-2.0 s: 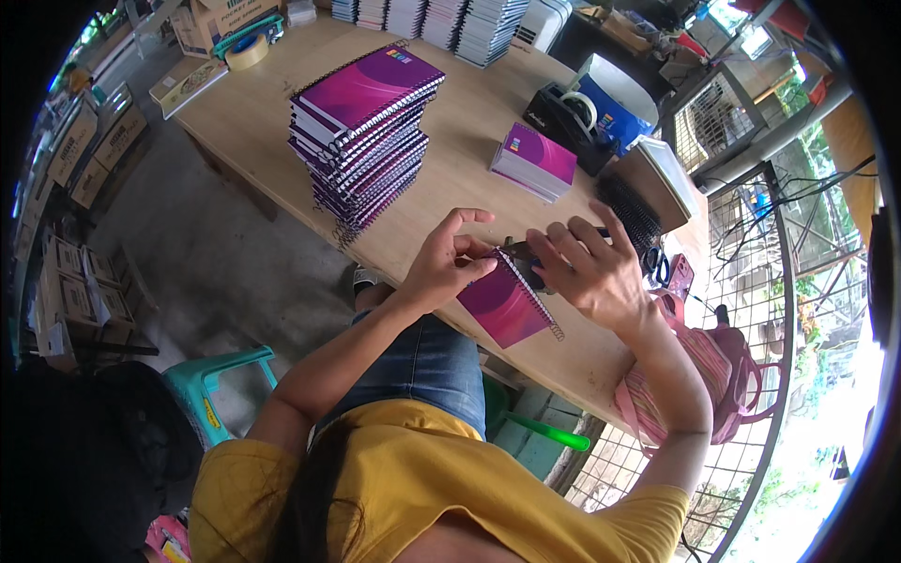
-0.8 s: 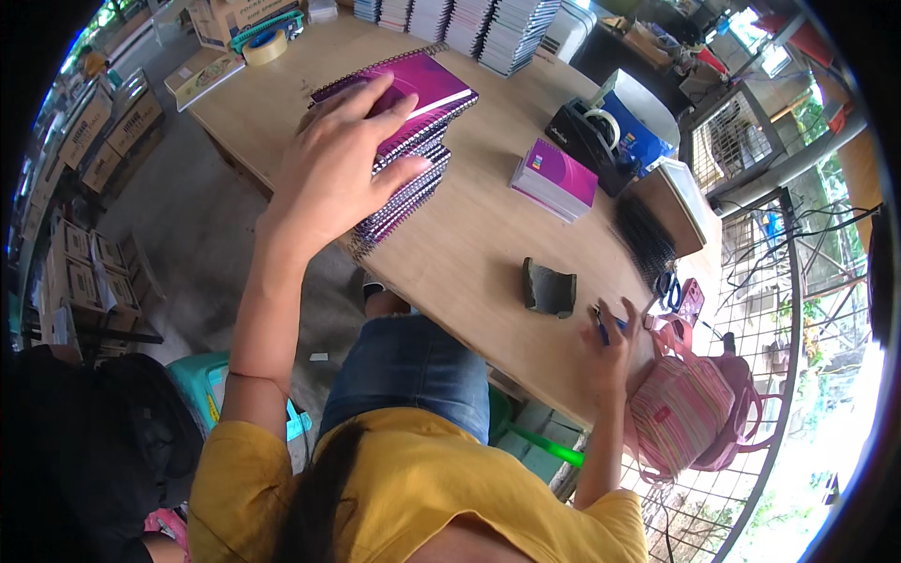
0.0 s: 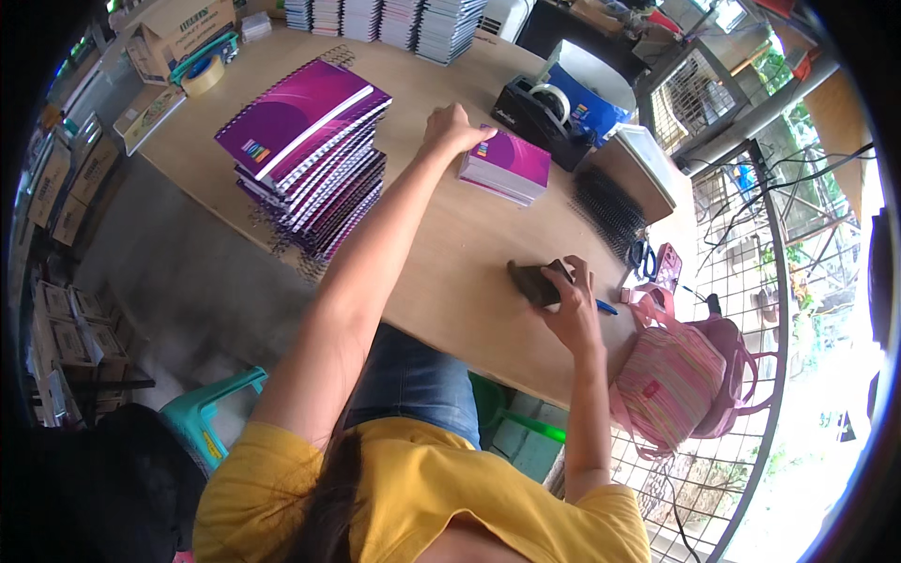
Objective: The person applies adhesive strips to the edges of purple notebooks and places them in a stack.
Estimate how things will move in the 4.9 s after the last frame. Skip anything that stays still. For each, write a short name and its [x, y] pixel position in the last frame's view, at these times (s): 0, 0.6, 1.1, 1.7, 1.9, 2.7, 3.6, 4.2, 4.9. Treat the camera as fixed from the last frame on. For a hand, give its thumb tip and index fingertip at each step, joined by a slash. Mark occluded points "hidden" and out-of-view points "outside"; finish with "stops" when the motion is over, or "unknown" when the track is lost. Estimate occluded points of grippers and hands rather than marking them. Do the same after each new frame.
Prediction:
purple spiral notebook: [510, 156] [489, 224] [473, 291] [473, 294] [472, 294] [477, 300] [489, 304] [480, 303] [472, 300]
dark curved rubber pad: [536, 281] [545, 289] [545, 289] [545, 289] [545, 289] [545, 289] [540, 292] [499, 290] [488, 271]
black spiral binding coil: hidden [603, 235] [557, 310] [549, 317] [541, 314] [542, 330] [529, 324] [493, 317] [488, 286]
left hand: [490, 131]/[464, 117] [439, 207]/[471, 173] [442, 271]/[456, 265] [442, 271]/[458, 265] [440, 272]/[456, 266] [461, 293]/[462, 271] [494, 311]/[473, 267] [451, 275]/[451, 260] [445, 274]/[443, 239]
right hand: [538, 307]/[547, 269] [605, 242]/[601, 224] [537, 300]/[536, 286] [529, 314]/[526, 305] [528, 313]/[528, 294] [541, 293]/[547, 263] [554, 290]/[523, 292] [507, 282]/[503, 283] [572, 300]/[586, 270]

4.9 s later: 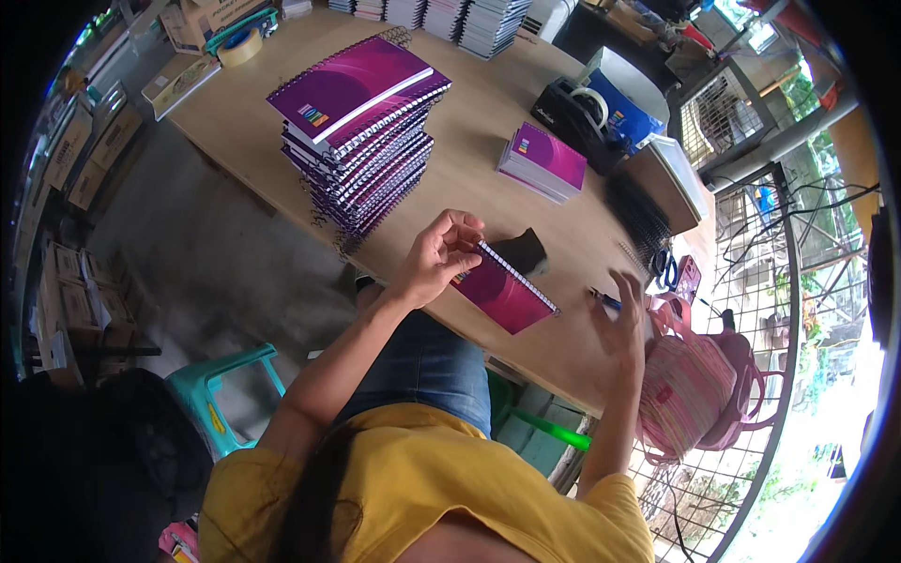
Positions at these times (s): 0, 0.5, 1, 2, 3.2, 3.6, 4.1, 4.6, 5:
purple spiral notebook: [501, 290] [505, 287] [505, 298] [401, 221] [356, 87] stops
purple spiral notebook: [548, 155] [548, 155] [548, 155] [548, 155] [548, 155] [548, 155] [542, 136] [502, 279] [502, 278]
blue-handled cutting pliers: [607, 301] [608, 273] [556, 271] [682, 275] [620, 314] stops
dark curved rubber pad: [521, 253] [521, 253] [521, 253] [521, 253] [521, 253] [557, 270] [569, 276] stops
black spiral binding coil: [518, 277] [526, 267] [527, 281] hidden [384, 107] stops
left hand: [478, 262]/[480, 227] [489, 260]/[472, 187] [493, 265]/[468, 188] [407, 39]/[447, 52] [297, 1]/[350, 13] [553, 166]/[532, 150] [529, 112]/[518, 94] [480, 261]/[489, 254] [483, 262]/[489, 255]
right hand: [597, 299]/[611, 271] [599, 288]/[619, 252] [556, 281]/[551, 235] [672, 281]/[684, 243] [415, 79]/[507, 51] [537, 287]/[556, 253] [640, 244]/[646, 240] [557, 303]/[560, 289] [558, 292]/[561, 281]

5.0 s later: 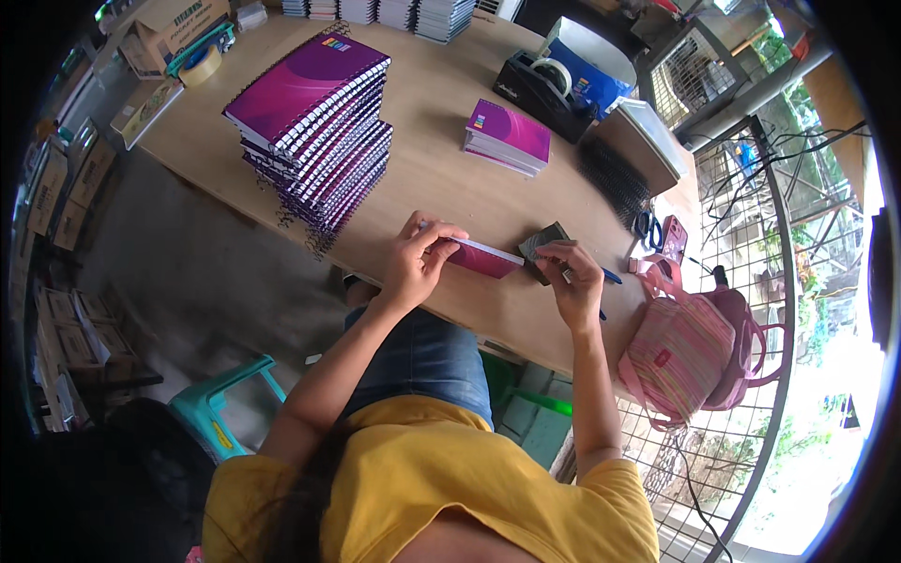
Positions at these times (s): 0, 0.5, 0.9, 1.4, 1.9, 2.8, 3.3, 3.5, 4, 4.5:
blue-handled cutting pliers: [607, 279] [607, 279] [607, 279] [607, 279] [607, 279] [607, 279] [607, 279] [607, 279] [587, 278] [551, 229]
dark curved rubber pad: [543, 249] [543, 249] [543, 249] [543, 249] [546, 250] [519, 254] [520, 236] [505, 233] [496, 223] [496, 223]
black spiral binding coil: [558, 265] [556, 260] [546, 271] [529, 268] [563, 295] [528, 286] [514, 272] [513, 268] [505, 256] [505, 252]
left hand: [456, 243]/[461, 236] [457, 239]/[463, 231] [458, 240]/[466, 230] [456, 243]/[465, 233] [491, 267]/[466, 229] [498, 274]/[474, 231] [460, 241]/[458, 227] [461, 239]/[457, 221] [459, 238]/[457, 190] [464, 237]/[450, 179]
right hand: [538, 265]/[539, 253] [541, 262]/[541, 249] [529, 274]/[528, 258] [519, 271]/[527, 260] [545, 270]/[543, 232] [532, 255]/[519, 248] [536, 235]/[509, 236] [521, 231]/[506, 234] [585, 292]/[602, 263] [551, 253]/[563, 203]

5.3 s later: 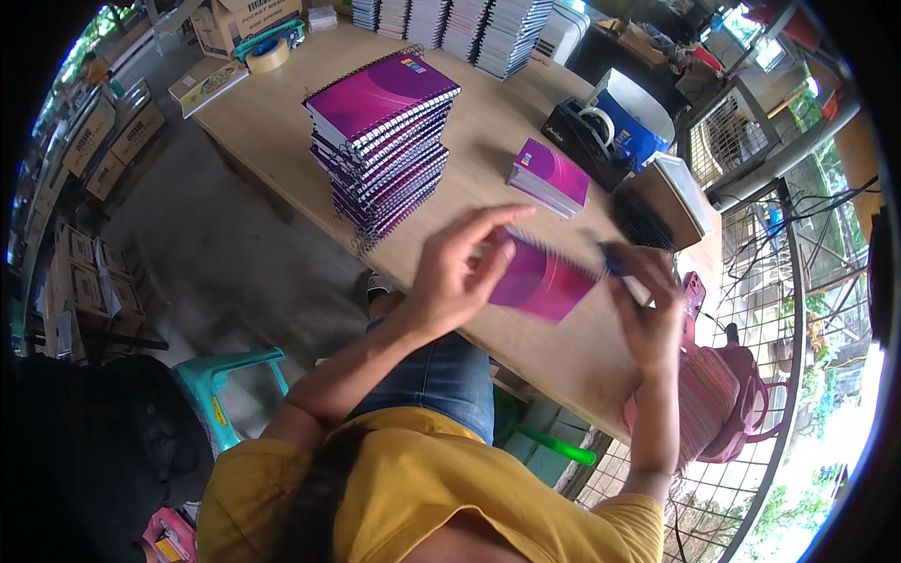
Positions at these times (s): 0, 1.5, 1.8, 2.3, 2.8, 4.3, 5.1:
purple spiral notebook: [536, 277] [391, 88] stops
purple spiral notebook: [552, 172] [569, 184] [514, 272] [525, 290] [526, 288] [522, 301] [505, 286]
blue-handled cutting pliers: [619, 267] [640, 304] stops
dark curved rubber pad: [541, 248] [541, 248] [541, 248] [541, 248] [541, 248] [541, 248] [578, 283]
black spiral binding coil: [552, 252] [367, 64] stops
black spiral binding coil: hidden hidden [640, 244] [597, 310] [580, 303] [581, 328] [570, 317]
left hand: [511, 246]/[524, 204] [542, 160]/[534, 153] [481, 260]/[483, 250] [501, 272]/[516, 260] [502, 271]/[514, 260] [522, 298]/[509, 277] [504, 282]/[492, 258]
right hand: [613, 277]/[618, 247] [630, 246]/[635, 240] [645, 242]/[650, 231] [577, 307]/[575, 293] [573, 306]/[570, 291] [567, 259]/[568, 234] [584, 294]/[562, 282]

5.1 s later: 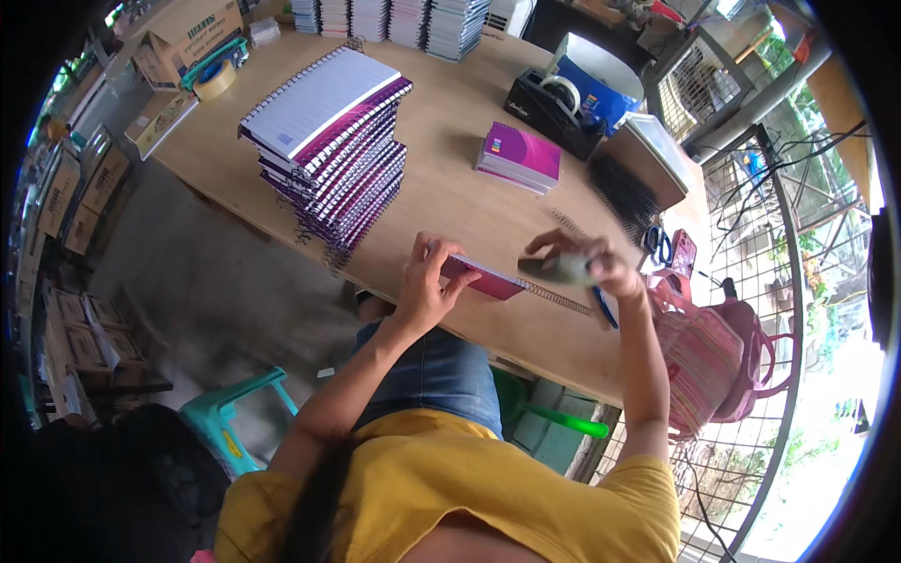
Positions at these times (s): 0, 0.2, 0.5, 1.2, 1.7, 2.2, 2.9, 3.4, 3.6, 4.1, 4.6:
purple spiral notebook: [320, 100] [320, 100] [320, 100] [320, 100] [320, 100] [320, 100] [320, 100] [320, 100] [320, 100] [331, 94] [304, 147]
purple spiral notebook: [481, 277] [491, 285] [499, 283] [499, 289] [501, 290] [500, 295] [502, 304] [520, 317] [557, 317] [542, 102] [356, 92]
blue-handled cutting pliers: [602, 301] [602, 301] [602, 301] [602, 301] [601, 283] [580, 256] [538, 274] [535, 309] [528, 382] [626, 75] [373, 78]
dark curved rubber pad: [555, 267] [570, 285] [531, 274] [518, 256] stops
black spiral binding coil: [555, 298] [556, 319] [542, 302] [518, 295] [521, 278] [525, 281] [528, 295] [548, 301] [544, 284] [581, 171] [386, 115]
left hand: [479, 274]/[462, 252] [490, 279]/[476, 255] [500, 281]/[483, 249] [468, 259]/[468, 245] [470, 260]/[466, 217] [470, 261]/[451, 194] [487, 264]/[459, 198] [500, 281]/[474, 208] [329, 241]/[301, 185] [273, 98]/[284, 74] [277, 105]/[285, 85]
right hand: [564, 274]/[540, 264] [580, 284]/[546, 282] [559, 284]/[534, 278] [533, 259]/[514, 258] [595, 293]/[615, 270] [581, 271]/[592, 237] [548, 278]/[533, 243] [550, 291]/[560, 249] [573, 304]/[570, 271] [597, 76]/[616, 43] [382, 64]/[417, 67]

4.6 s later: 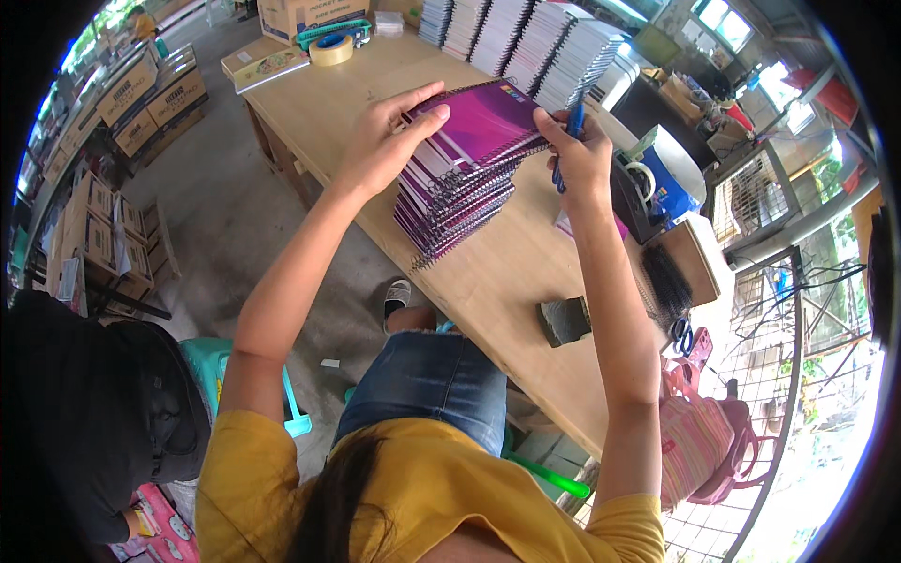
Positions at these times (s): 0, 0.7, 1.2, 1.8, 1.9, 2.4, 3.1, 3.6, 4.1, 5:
purple spiral notebook: [481, 120] [450, 110] stops
purple spiral notebook: [566, 222] [594, 217] [615, 255] [552, 320] [553, 321] [552, 323] [552, 325] [558, 331] stops
blue-handled cutting pliers: [570, 137] [628, 363] [653, 379] stops
dark curved rubber pad: [566, 321] [566, 321] [566, 321] [566, 321] [566, 321] [566, 321] [566, 321] [565, 288] [602, 298] [584, 330]
black spiral binding coil: [507, 152] [476, 135] stops
black spiral binding coil: [635, 307] [635, 307] [659, 311] [629, 339] [629, 340] [619, 340] [612, 340] [614, 348] [616, 365] [606, 364]
left hand: [441, 106]/[441, 89] [596, 204]/[573, 186] [587, 230]/[585, 212] [523, 296]/[536, 288] [522, 298]/[536, 292] [521, 299]/[534, 292] [521, 304]/[537, 299] [526, 313]/[536, 308] [558, 337]/[545, 305] [562, 342]/[550, 302]
right hand: [532, 111]/[552, 123] [606, 377]/[626, 358] [621, 302]/[623, 294] [596, 339]/[597, 329] [596, 340]/[598, 328] [590, 343]/[593, 334] [581, 345]/[587, 334] [556, 298]/[576, 261] [592, 318]/[587, 286] [599, 339]/[580, 334]

